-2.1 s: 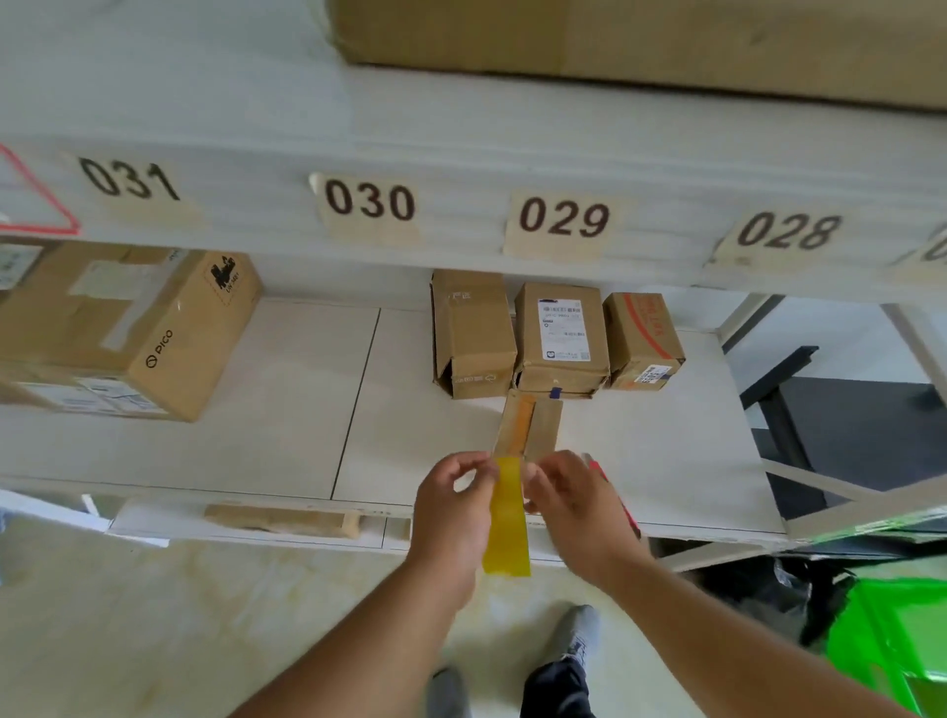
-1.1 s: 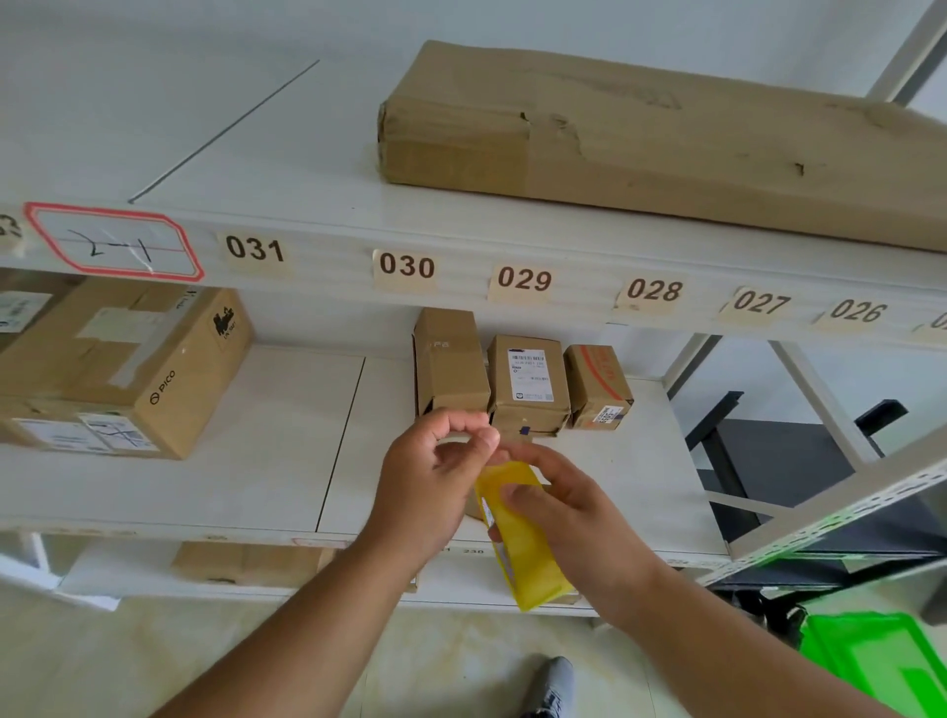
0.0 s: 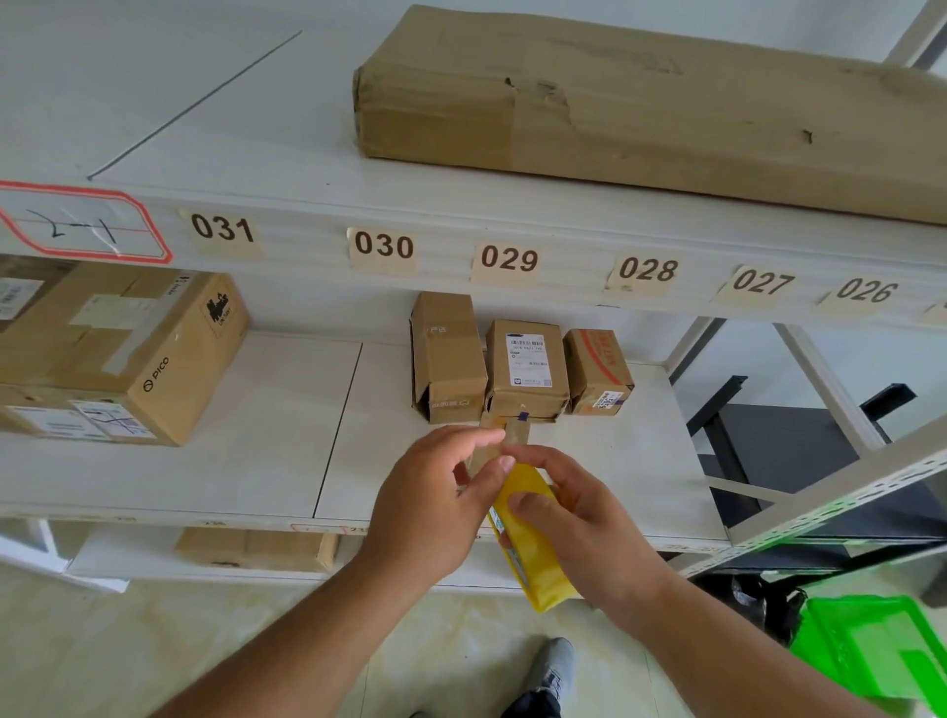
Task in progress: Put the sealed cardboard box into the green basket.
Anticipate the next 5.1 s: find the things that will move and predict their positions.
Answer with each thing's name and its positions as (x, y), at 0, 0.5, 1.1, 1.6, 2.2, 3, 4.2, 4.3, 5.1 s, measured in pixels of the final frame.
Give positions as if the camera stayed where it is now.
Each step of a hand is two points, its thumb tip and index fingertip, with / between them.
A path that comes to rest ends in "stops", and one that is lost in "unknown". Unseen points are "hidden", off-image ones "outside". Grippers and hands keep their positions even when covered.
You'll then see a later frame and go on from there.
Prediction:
yellow tape roll: (530, 536) (522, 532) (512, 529) (520, 530) (523, 515) (487, 498) (306, 443) stops
left hand: (508, 455)/(506, 426) (490, 446)/(500, 428) (465, 424)/(468, 406) (500, 448)/(499, 422) (493, 452)/(501, 462) (423, 415)/(431, 452) (341, 460)/(337, 463) (441, 477)/(437, 453) (475, 467)/(477, 460)
right hand: (515, 492)/(500, 449) (515, 489)/(500, 451) (509, 492)/(490, 449) (510, 490)/(489, 447) (511, 501)/(524, 433) (491, 521)/(501, 439) (543, 521)/(550, 486) (527, 496)/(529, 461) (498, 465)/(490, 458)

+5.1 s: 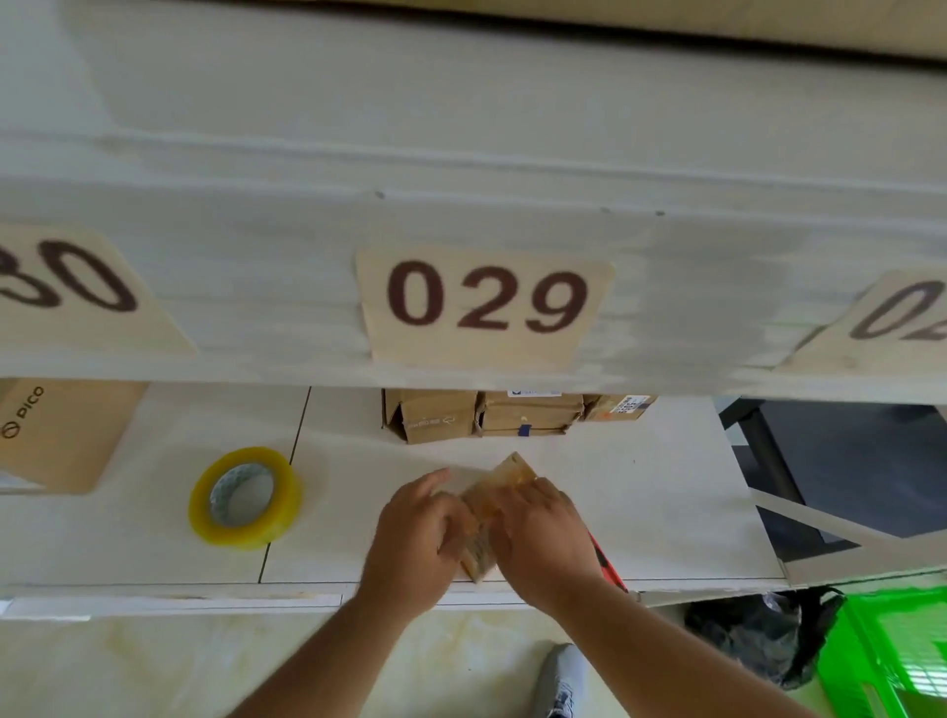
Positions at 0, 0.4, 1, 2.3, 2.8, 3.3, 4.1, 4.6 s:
small cardboard box with orange tape: (488, 511) (493, 493) (501, 508) (508, 501) (488, 496) (500, 492) (615, 612) outside
left hand: (463, 518)/(465, 507) (471, 500)/(473, 518) (472, 501)/(470, 513) (464, 497)/(470, 518) (471, 502)/(471, 522) (467, 495)/(468, 524) (519, 570)/(511, 539) outside
right hand: (493, 518)/(484, 504) (492, 490)/(522, 441) (515, 440)/(517, 457) (482, 557)/(470, 513) (485, 476)/(529, 433) (483, 489)/(527, 446) (573, 610)/(545, 583) outside

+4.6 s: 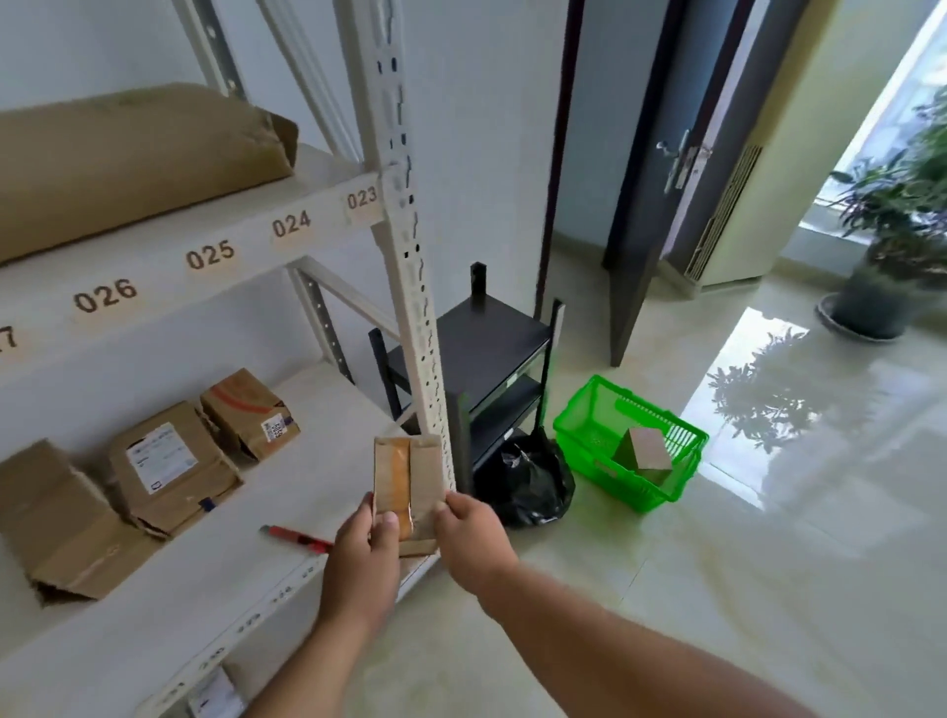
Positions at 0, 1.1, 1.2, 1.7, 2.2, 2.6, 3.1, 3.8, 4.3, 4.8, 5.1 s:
small cardboard box with orange tape: (407, 493) (742, 434) (744, 426) (747, 396) (772, 376) (739, 360) (695, 340) (660, 366) (632, 408) (632, 408) hidden
left hand: (385, 510)/(387, 490) (813, 402)/(807, 406) (804, 395)/(803, 397) (833, 358)/(832, 360) (910, 341)/(909, 347) (860, 314)/(853, 316) (791, 282)/(782, 290) (742, 298)/(736, 300) (692, 314)/(670, 324) (703, 308)/(677, 317) (718, 348)/(685, 354)
right hand: (432, 508)/(415, 506) (860, 412)/(827, 412) (857, 402)/(824, 403) (879, 361)/(851, 364) outside/(932, 344) (891, 310)/(872, 316) (814, 278)/(800, 288) (759, 291)/(749, 297) (711, 305)/(700, 312) (706, 286)/(711, 290) (710, 318)/(717, 321)

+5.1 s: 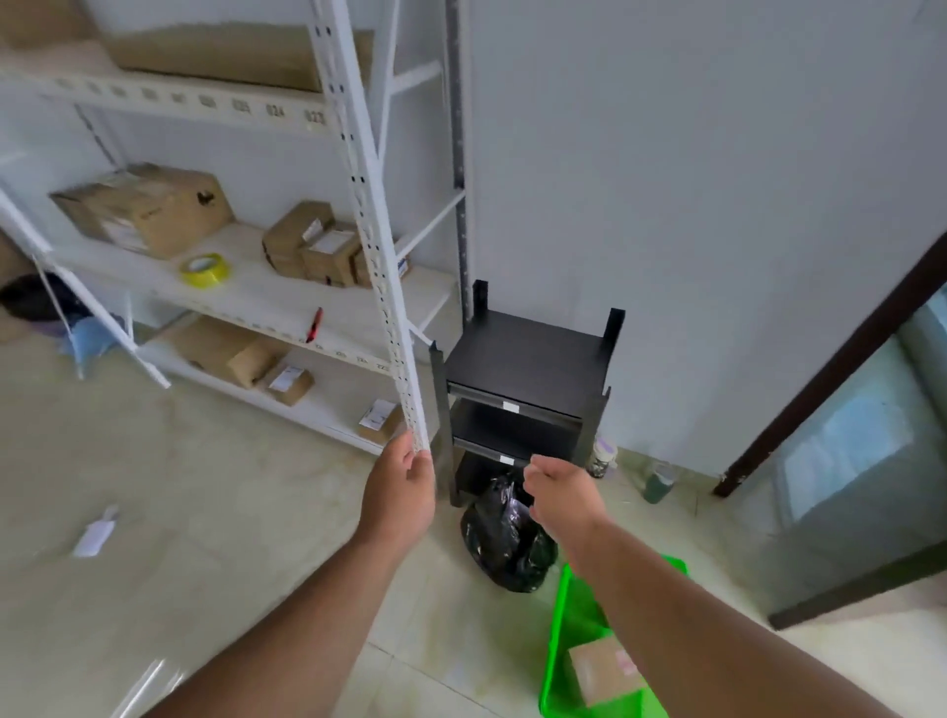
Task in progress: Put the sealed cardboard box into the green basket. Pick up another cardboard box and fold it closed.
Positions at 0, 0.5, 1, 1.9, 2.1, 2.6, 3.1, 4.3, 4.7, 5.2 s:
small cardboard box with red stripe: (377, 265) (377, 265) (377, 265) (377, 265) (377, 265) (377, 265) (382, 261) (273, 293) stops
left hand: (416, 450)/(410, 427) (234, 404)/(231, 388) (242, 313)/(239, 305) (221, 253)/(227, 250) (221, 250)/(229, 248) (257, 242)/(265, 240) (256, 249)/(263, 248) (247, 278)/(260, 274) (248, 281)/(261, 274) (251, 286)/(262, 264)
right hand: (528, 478)/(512, 478) (338, 421)/(339, 431) (315, 319)/(335, 328) (282, 259)/(317, 267) (287, 253)/(326, 262) (331, 247)/(370, 253) (349, 256)/(382, 257) (266, 289)/(265, 291) (266, 290)/(268, 284) (272, 290)/(290, 280)

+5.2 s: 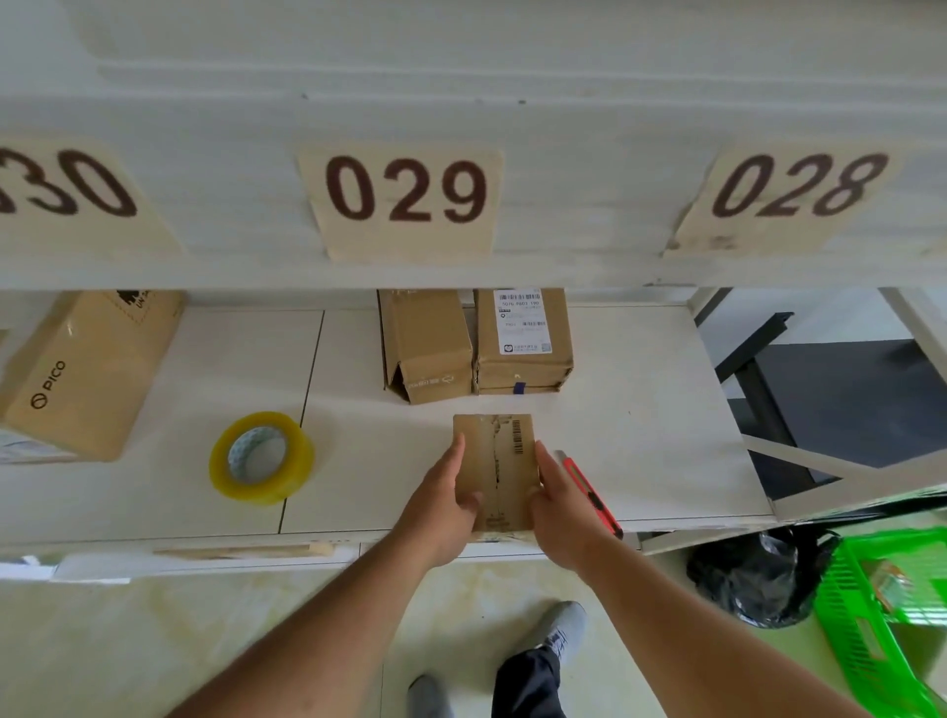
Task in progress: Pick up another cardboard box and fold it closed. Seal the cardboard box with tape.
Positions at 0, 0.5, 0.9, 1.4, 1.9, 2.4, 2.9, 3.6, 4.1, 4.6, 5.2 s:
yellow tape roll: (260, 457) (260, 457) (260, 457) (260, 457) (260, 457) (260, 457) (261, 453) (461, 494) (616, 580) (600, 682) (613, 714)
left hand: (481, 491)/(458, 427) (481, 489)/(458, 438) (470, 456)/(465, 432) (464, 483)/(466, 445) (467, 492)/(451, 452) (357, 482)/(340, 453) (268, 488)/(276, 457) (439, 541)/(454, 500) (638, 613)/(645, 591) (634, 554)/(643, 593) (564, 572)/(574, 598)
right hand: (541, 487)/(533, 440) (529, 491)/(529, 447) (531, 463)/(518, 437) (530, 465)/(521, 456) (528, 503)/(541, 455) (555, 491)/(564, 450) (578, 532)/(571, 477) (443, 568)/(447, 518) (630, 673)/(703, 712) (630, 603)/(668, 665) (615, 659)/(583, 595)

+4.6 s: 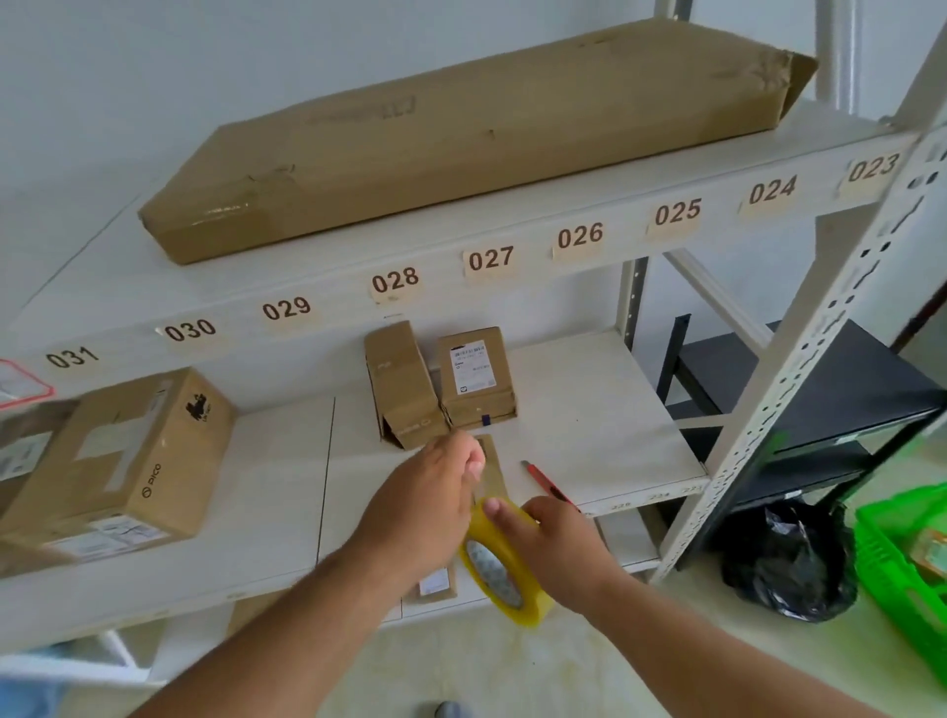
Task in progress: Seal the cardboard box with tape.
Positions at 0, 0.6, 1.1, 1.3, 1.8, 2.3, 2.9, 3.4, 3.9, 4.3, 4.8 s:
yellow tape roll: (503, 567) (524, 595) (527, 588) (522, 588) (522, 605) (483, 591) (484, 584) (487, 595) (486, 595) (486, 588) (490, 586)
left hand: (469, 457)/(473, 474) (462, 495)/(467, 508) (463, 502)/(468, 503) (461, 493)/(469, 498) (446, 422)/(450, 426) (451, 420)/(454, 426) (449, 410)/(453, 418) (457, 419)/(460, 422) (461, 420)/(464, 424) (467, 436)/(466, 440) (466, 428)/(468, 441)
right hand: (489, 495)/(525, 533) (494, 537)/(483, 513) (498, 542)/(480, 526) (491, 539)/(496, 506) (496, 538)/(523, 560) (477, 524)/(483, 574) (488, 519)/(493, 566) (482, 523)/(493, 584) (485, 521)/(496, 576) stops

